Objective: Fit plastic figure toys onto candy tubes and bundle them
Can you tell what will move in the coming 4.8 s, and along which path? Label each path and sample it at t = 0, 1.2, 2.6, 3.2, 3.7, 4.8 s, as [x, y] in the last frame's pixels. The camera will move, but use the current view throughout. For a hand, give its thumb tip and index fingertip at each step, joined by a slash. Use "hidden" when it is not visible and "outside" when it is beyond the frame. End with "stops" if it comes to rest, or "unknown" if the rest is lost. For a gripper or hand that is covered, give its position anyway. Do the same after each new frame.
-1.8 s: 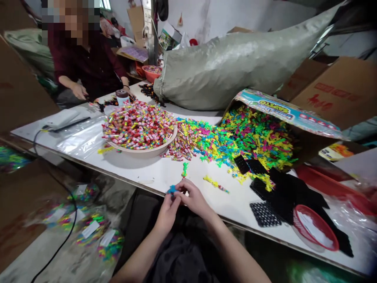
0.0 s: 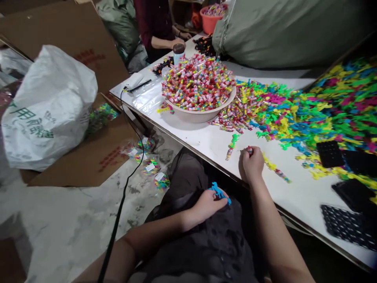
green figure toy on candy tube: [232, 146] [232, 146] [232, 146] [232, 146] [234, 146] [241, 151]
blue figure toy: [220, 193] [207, 175] [208, 177] [211, 170] [291, 158] [283, 155]
candy tube with red cap: [248, 151] [241, 190] [242, 196] [236, 190] [305, 178] [288, 171]
candy tube with red cap: [250, 153] [260, 158] [260, 158] [260, 158] [260, 158] hidden
left hand: [230, 203]/[228, 201] [231, 184]/[221, 179] [229, 186]/[223, 183] [230, 180]/[222, 176] [231, 161]/[236, 151] [231, 136]/[233, 127]
right hand: [246, 151]/[247, 150] [241, 188]/[239, 185] [240, 193]/[239, 193] [235, 189]/[234, 189] [297, 173]/[293, 171] unknown

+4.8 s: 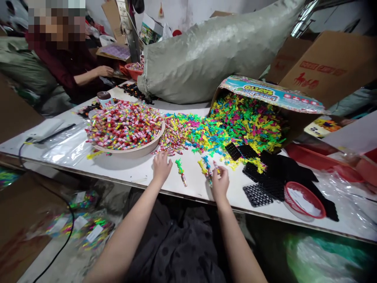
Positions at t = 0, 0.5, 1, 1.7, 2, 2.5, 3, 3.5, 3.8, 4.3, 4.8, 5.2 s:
green figure toy on candy tube: [181, 172] [181, 172] [181, 172] [181, 172] [181, 172] [181, 172] [181, 172] [181, 172] [181, 172] [181, 173] [189, 172] [189, 171]
yellow figure toy on candy tube: [204, 170] [204, 170] [204, 170] [204, 170] [204, 170] [204, 170] [204, 170] [204, 170] [204, 170] [205, 169] [197, 172] [197, 174]
blue figure toy: [209, 163] [206, 162] [206, 162] [206, 162] [206, 162] [206, 162] [206, 162] [206, 162] [206, 162] [207, 161] [200, 166] [201, 164]
candy tube with red cap: hidden hidden hidden [209, 192] [210, 192] [204, 190] [204, 193] [199, 196] [205, 187] [195, 179] stops
green figure toy: hidden hidden [202, 144] [181, 189] [181, 198] [181, 199] [182, 201] [177, 204] [187, 181] [196, 166] [190, 167] [190, 166]
left hand: [171, 161]/[170, 153] [169, 159]/[171, 151] [170, 159]/[172, 153] [185, 192]/[183, 188] [184, 199]/[183, 196] [184, 201]/[184, 200] [184, 203]/[184, 202] [180, 205]/[180, 203] [181, 190]/[178, 175] [184, 190]/[187, 183] [193, 192]/[197, 184] [191, 190]/[195, 182]

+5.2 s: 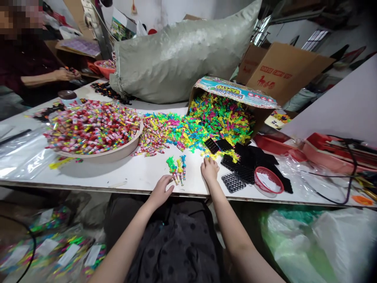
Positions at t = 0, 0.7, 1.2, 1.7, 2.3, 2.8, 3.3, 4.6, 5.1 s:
yellow figure toy: [207, 158] [205, 163] [135, 182] [134, 179] [141, 176] [143, 180] [150, 188] [178, 171] [190, 163]
candy tube with red cap: hidden hidden hidden [165, 152] [161, 166] [169, 183] [180, 185] [195, 175] [192, 176]
left hand: [173, 185]/[177, 177] [172, 180]/[172, 173] [133, 178]/[138, 179] [130, 179]/[131, 179] [139, 176]/[139, 175] [145, 181]/[145, 179] [161, 189]/[157, 184] [163, 186]/[162, 171] [150, 164]/[155, 159]
right hand: [204, 163]/[205, 158] [196, 176]/[200, 165] [156, 161]/[153, 160] [163, 153]/[163, 151] [157, 163]/[160, 160] [165, 182]/[168, 179] [176, 186]/[178, 181] [192, 176]/[193, 174] [198, 168]/[195, 165]

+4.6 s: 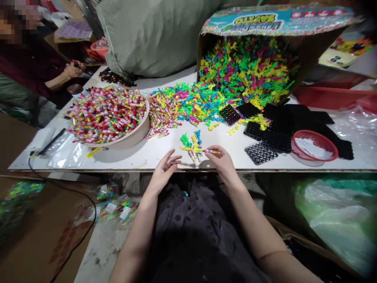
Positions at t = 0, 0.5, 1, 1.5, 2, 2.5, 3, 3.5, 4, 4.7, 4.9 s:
yellow figure toy: [192, 149] [206, 139] stops
yellow figure toy: hidden [232, 130] [222, 132] [148, 164] [136, 173] [139, 175] [165, 175] [172, 174] stops
candy tube with red cap: hidden hidden hidden hidden [164, 127] [175, 160] [189, 162] [196, 164] [196, 165] [202, 165] [204, 165]
left hand: [177, 166]/[174, 151] [164, 145]/[168, 139] [161, 147]/[164, 142] [153, 168]/[153, 164] [140, 174]/[142, 172] [145, 177]/[142, 173] [167, 176]/[167, 173] [173, 176]/[172, 173] [172, 177]/[172, 174] [174, 176]/[174, 173] [177, 175]/[177, 173]
right hand: [206, 153]/[208, 150] [215, 143]/[212, 141] [219, 135]/[217, 133] [155, 158]/[153, 154] [158, 131]/[156, 130] [162, 164]/[163, 160] [184, 163]/[184, 160] [194, 167]/[192, 162] [193, 169]/[192, 163] stops

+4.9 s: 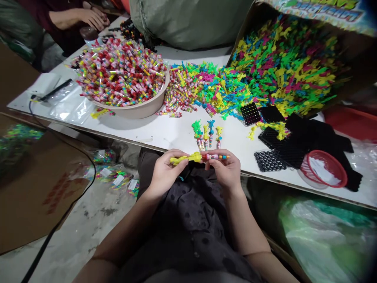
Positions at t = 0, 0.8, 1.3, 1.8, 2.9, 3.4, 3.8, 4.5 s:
yellow figure toy: [186, 159] [181, 158] [180, 156] [179, 130] stops
candy tube with red cap: [214, 157] [210, 154] [207, 153] [183, 144] stops
yellow figure toy: hidden hidden hidden hidden hidden [217, 103] [219, 103] [221, 123]
left hand: [188, 160]/[188, 157] [183, 159]/[183, 156] [182, 157]/[182, 152] [160, 132]/[163, 128] [158, 131]/[161, 125] [159, 131]/[162, 127] [158, 131]/[162, 128] [167, 136]/[169, 131]
right hand: [208, 158]/[208, 154] [202, 156]/[202, 153] [200, 155]/[200, 152] [189, 147]/[187, 138] [177, 120]/[175, 119] [215, 106]/[217, 104] [220, 107]/[221, 107] [229, 122]/[232, 130]

